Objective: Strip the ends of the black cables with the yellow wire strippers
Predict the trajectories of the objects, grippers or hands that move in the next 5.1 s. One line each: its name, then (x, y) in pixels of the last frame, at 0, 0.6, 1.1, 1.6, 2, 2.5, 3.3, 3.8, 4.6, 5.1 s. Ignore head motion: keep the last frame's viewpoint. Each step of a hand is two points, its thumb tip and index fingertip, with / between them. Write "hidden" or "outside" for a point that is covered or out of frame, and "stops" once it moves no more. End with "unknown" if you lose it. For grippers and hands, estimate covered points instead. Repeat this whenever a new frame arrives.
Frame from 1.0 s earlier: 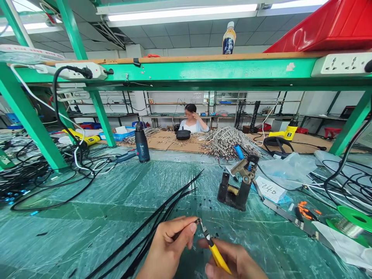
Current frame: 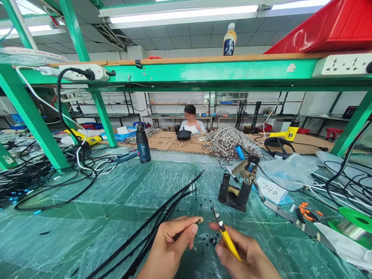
yellow-handled wire strippers: (225, 234) (230, 241) (228, 233) (226, 236) (227, 235) (227, 236) (233, 233) (228, 239) stops
black cable: (187, 229) (203, 241) (207, 243) (202, 242) (207, 244) (205, 244) (205, 239) (208, 244) (202, 248) (204, 245)
left hand: (198, 227)/(205, 235) (212, 238)/(216, 247) (214, 245)/(221, 278) (209, 248)/(216, 250) (207, 249)/(214, 248) (210, 248)/(214, 260) (210, 236)/(211, 263) (217, 245)/(221, 275) (215, 251)/(218, 266) (212, 249)/(211, 273)
right hand: (214, 246)/(208, 229) (215, 244)/(211, 227) (218, 240)/(213, 235) (213, 236)/(215, 248) (213, 239)/(215, 248) (213, 241)/(217, 250) (217, 238)/(213, 235) (218, 237)/(215, 253) (212, 243)/(213, 248) (212, 244)/(213, 250)

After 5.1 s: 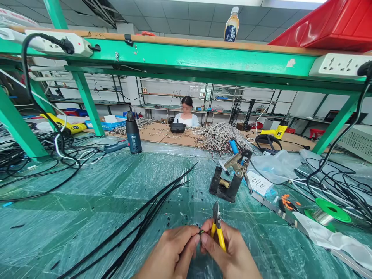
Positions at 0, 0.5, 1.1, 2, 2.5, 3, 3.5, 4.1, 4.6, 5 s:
yellow-handled wire strippers: (217, 227) (220, 237) (218, 227) (221, 231) (215, 232) (211, 234) (209, 233) (207, 235) (208, 236) (218, 227)
black cable: (194, 235) (194, 236) (191, 227) (200, 239) (184, 215) (185, 222) (184, 227) stops
left hand: (202, 239)/(200, 261) (200, 238)/(194, 264) (194, 223)/(197, 241) (194, 239)/(201, 244) (189, 212)/(193, 225) (195, 220)/(198, 232) (196, 223)/(200, 233) (197, 222)/(198, 236) (196, 223)/(198, 235) (196, 223)/(200, 232)
right hand: (202, 234)/(202, 239) (204, 235)/(203, 240) (207, 223)/(207, 229) (220, 230)/(223, 247) (211, 234)/(207, 231) (211, 238)/(205, 227) (211, 236)/(206, 221) (211, 237)/(205, 222) (212, 237)/(204, 226) (209, 224)/(210, 227)

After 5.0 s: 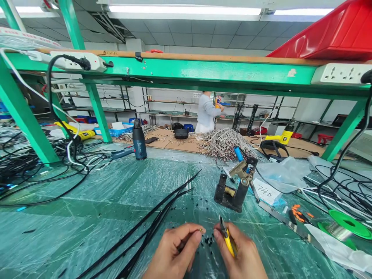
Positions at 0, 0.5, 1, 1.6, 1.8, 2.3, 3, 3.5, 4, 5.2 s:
yellow-handled wire strippers: (226, 238) (223, 241) (219, 244) (217, 233) (215, 238) (211, 244) (209, 251) (209, 250) hidden (209, 249)
black cable: (189, 237) hidden hidden (198, 275) (198, 275) hidden hidden hidden hidden hidden
black cable: hidden hidden hidden (182, 217) (181, 219) (183, 232) (184, 236) (183, 236) (181, 232) (185, 240)
left hand: (203, 233)/(208, 243) outside unknown

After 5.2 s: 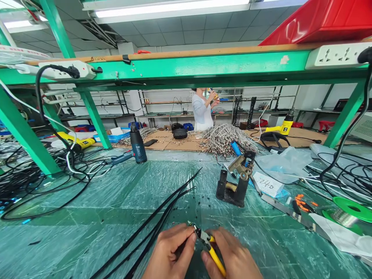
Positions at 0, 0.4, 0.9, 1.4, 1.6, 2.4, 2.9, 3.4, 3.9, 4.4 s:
black cable: (185, 240) (184, 241) (185, 239) (184, 240) (183, 241) (177, 221) (182, 236) stops
left hand: (196, 235)/(192, 257) (197, 239)/(196, 259) (195, 238)/(198, 239) (192, 243)/(196, 233) (192, 243)/(196, 243) (183, 216)/(190, 224) (195, 232)/(200, 243) (194, 231)/(197, 251) (195, 234)/(200, 243) (196, 232)/(198, 251)
right hand: (206, 253)/(206, 239) (206, 253)/(206, 241) (206, 249)/(208, 237) (208, 249)/(208, 232) (210, 250)/(208, 240) (210, 252)/(208, 229) (212, 247)/(209, 220) (211, 243)/(210, 216) (209, 247)/(210, 218) (204, 254)/(201, 246)

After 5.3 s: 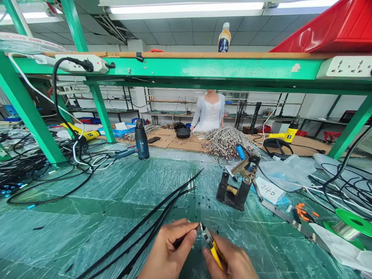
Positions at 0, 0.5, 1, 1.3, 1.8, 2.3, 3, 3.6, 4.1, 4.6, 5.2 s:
yellow-handled wire strippers: (212, 246) (222, 239) (222, 256) (243, 235) (225, 251) (230, 233) (215, 232) (239, 211) (222, 229) (218, 234) (217, 234)
black cable: (185, 234) (197, 237) (199, 247) (189, 247) (196, 244) hidden hidden (194, 256) stops
black cable: hidden hidden hidden hidden hidden hidden (174, 203) (205, 209) (195, 214) (192, 224) (196, 226)
left hand: (200, 234)/(207, 242) (206, 236)/(204, 263) (204, 242)/(207, 264) (200, 236)/(208, 252) (210, 244)/(213, 268) outside (178, 204)/(177, 210) (218, 209)/(217, 221) (203, 213)/(206, 226) (203, 219)/(206, 235) (205, 222)/(208, 240)
right hand: (206, 248)/(204, 237) (209, 242)/(205, 237) (220, 248)/(211, 247) (227, 229)/(227, 232) (211, 244)/(210, 247) (227, 223)/(222, 237) (212, 232)/(213, 248) (232, 213)/(223, 214) (216, 235)/(213, 222) (214, 239)/(213, 221) (214, 239)/(213, 221)

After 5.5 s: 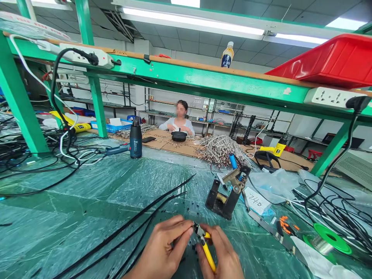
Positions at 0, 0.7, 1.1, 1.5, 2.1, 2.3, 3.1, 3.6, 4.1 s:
black cable: (184, 232) (185, 233) (184, 233) (186, 235) (184, 237) (184, 238) (177, 215) (180, 231) (179, 230)
left hand: (192, 229)/(195, 245) (191, 232)/(192, 244) (190, 231)/(195, 236) (193, 233)/(195, 249) (191, 239)/(195, 243) (196, 236)/(188, 262) (185, 213)/(191, 219) (192, 228)/(194, 242) (191, 226)/(196, 239)
right hand: (200, 246)/(201, 228) (200, 245)/(200, 234) (200, 244)/(202, 237) (203, 244)/(204, 225) (206, 250)/(204, 228) (207, 249)/(202, 226) (203, 251)/(201, 226) (205, 245)/(207, 218) (204, 248)/(207, 216)

